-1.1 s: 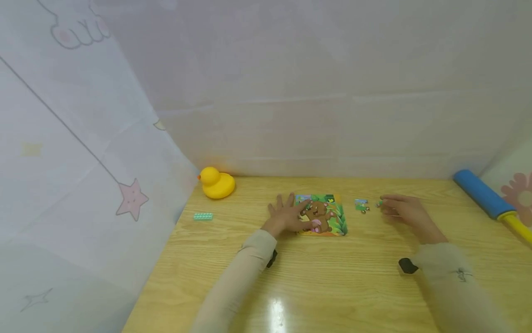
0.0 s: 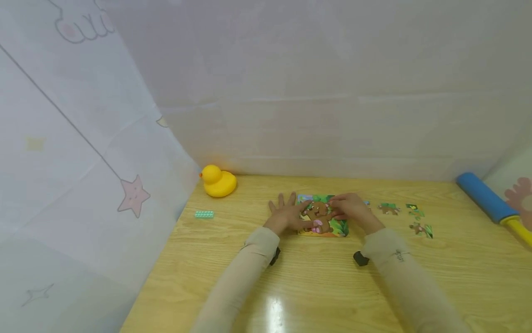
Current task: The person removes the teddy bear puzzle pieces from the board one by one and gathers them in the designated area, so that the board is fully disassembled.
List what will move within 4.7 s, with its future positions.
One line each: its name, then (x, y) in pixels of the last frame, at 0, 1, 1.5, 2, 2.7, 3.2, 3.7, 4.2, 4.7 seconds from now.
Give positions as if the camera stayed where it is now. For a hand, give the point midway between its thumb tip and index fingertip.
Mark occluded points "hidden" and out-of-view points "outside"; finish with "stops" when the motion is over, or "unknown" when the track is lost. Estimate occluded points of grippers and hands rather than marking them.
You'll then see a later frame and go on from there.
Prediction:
brown bear-body puzzle piece: (322, 215) (322, 214) (322, 214) (322, 214) (325, 213) (334, 206) (354, 206) (380, 214) (398, 226)
right hand: (323, 202) (319, 208) (318, 207) (318, 206) (322, 203) (333, 201) (354, 200) (380, 207) (396, 220)

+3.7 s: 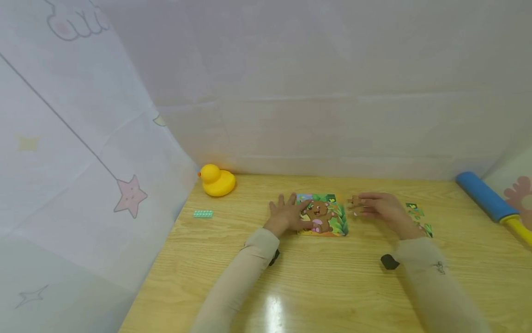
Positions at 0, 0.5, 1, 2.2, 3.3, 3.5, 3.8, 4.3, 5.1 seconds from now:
brown bear-body puzzle piece: (354, 205) (380, 214) (398, 225) hidden (399, 227) stops
green puzzle piece with bear paw: (305, 214) (305, 214) (305, 214) (305, 214) (307, 213) (306, 212) (306, 212) (314, 210) (338, 211)
right hand: (353, 199) (380, 206) (396, 220) (365, 208) (309, 211) (309, 210) (309, 208) (317, 206) (342, 207)

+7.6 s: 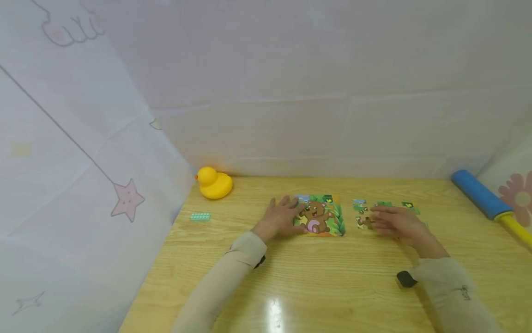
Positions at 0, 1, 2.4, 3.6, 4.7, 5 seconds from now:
green leafy corner puzzle piece: (335, 228) (335, 228) (334, 226) (336, 219) (370, 214) (390, 218)
right hand: (367, 210) (334, 213) (330, 219) (337, 212) (371, 208) (387, 211)

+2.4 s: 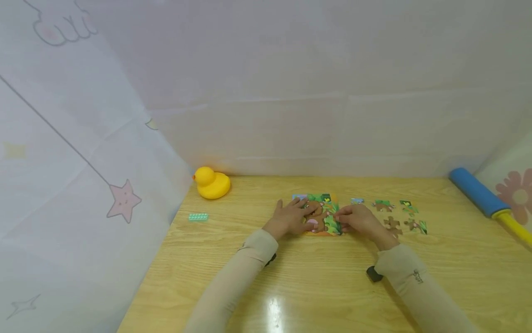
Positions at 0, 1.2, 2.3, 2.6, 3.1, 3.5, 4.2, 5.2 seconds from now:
green leafy corner puzzle piece: (332, 226) (334, 218) (368, 213) (388, 217) (415, 227) (430, 239) (434, 247) (428, 247)
right hand: (328, 218) (335, 211) (369, 207) (385, 210) (414, 221) (430, 233) (435, 242) (436, 239)

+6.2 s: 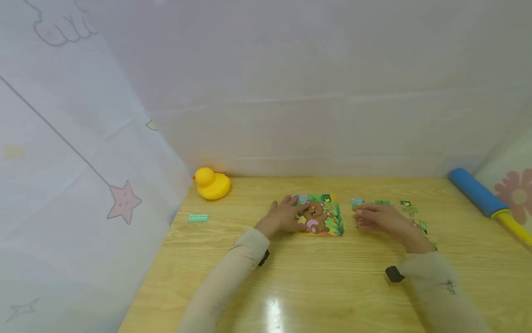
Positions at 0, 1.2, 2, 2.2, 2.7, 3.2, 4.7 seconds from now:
pink and brown bear-belly puzzle piece: (317, 228) (317, 228) (317, 226) (317, 225) (321, 220) (335, 218) (396, 241)
right hand: (350, 209) (316, 216) (315, 219) (316, 218) (319, 213) (335, 210) (397, 233)

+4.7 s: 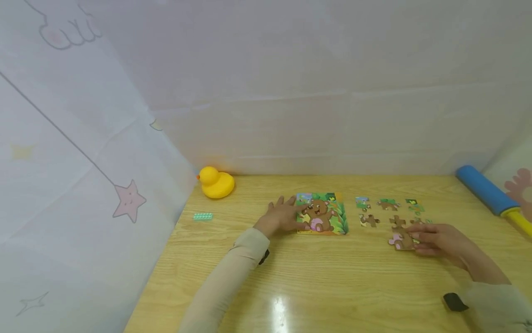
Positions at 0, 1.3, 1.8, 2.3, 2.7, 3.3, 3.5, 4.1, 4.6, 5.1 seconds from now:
corner puzzle piece with bear foot: (306, 226) (306, 226) (306, 226) (306, 226) (306, 226) (306, 226) (306, 226) (308, 224) (324, 222) (349, 225)
right hand: (402, 232) (415, 232) (396, 221) (342, 212) (316, 214) (307, 218) (308, 219) (305, 217) (321, 215) (345, 217)

